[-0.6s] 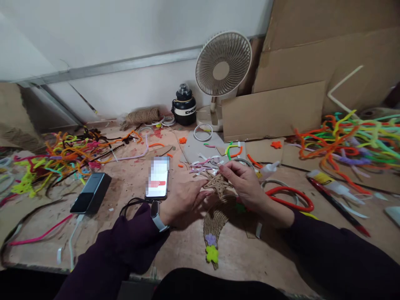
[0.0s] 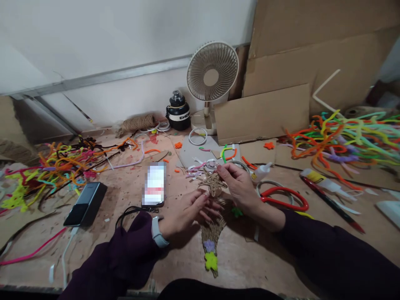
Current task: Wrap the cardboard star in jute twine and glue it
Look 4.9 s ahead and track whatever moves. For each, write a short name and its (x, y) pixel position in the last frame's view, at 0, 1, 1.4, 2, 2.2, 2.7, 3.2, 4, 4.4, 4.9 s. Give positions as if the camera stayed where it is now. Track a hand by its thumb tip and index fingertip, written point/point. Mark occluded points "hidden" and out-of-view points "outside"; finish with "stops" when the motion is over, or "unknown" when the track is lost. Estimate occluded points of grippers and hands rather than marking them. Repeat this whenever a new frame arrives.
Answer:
twine-wrapped star: (214, 184) (204, 181) (204, 179) (204, 181) (209, 189) (211, 193) (207, 192) (203, 190) (200, 180) (197, 192)
left hand: (207, 192)/(214, 199) (205, 193)/(203, 196) (201, 188)/(199, 193) (200, 189)/(201, 192) (204, 194)/(202, 198) (205, 196)/(203, 202) (204, 188)/(202, 200) (200, 182)/(199, 191) (196, 177)/(196, 188) (192, 176)/(191, 192)
right hand: (217, 166)/(217, 176) (210, 173)/(213, 181) (210, 176)/(211, 182) (211, 180)/(213, 183) (220, 173)/(211, 177) (220, 177)/(212, 182) (209, 178)/(218, 190) (205, 179)/(213, 198) (206, 179)/(214, 195) (203, 187)/(214, 198)

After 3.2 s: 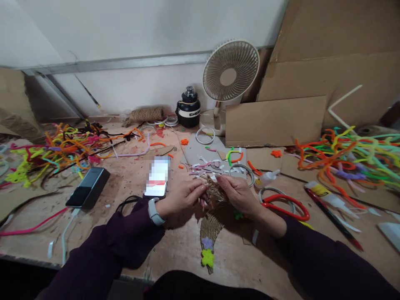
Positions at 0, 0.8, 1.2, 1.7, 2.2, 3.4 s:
twine-wrapped star: (212, 191) (208, 189) (206, 179) (202, 190) (206, 189) (194, 181)
twine-wrapped crescent with flowers: (210, 228) (210, 228) (210, 228) (210, 228) (210, 228) (206, 175)
left hand: (211, 187)/(206, 199) (207, 180)/(203, 190) (203, 175)/(201, 186) (200, 174)/(196, 189) unknown
right hand: (217, 178)/(223, 191) (212, 178)/(216, 198) (213, 178)/(218, 195) (209, 186)/(218, 198) (209, 184)/(217, 197) (215, 183)/(207, 174)

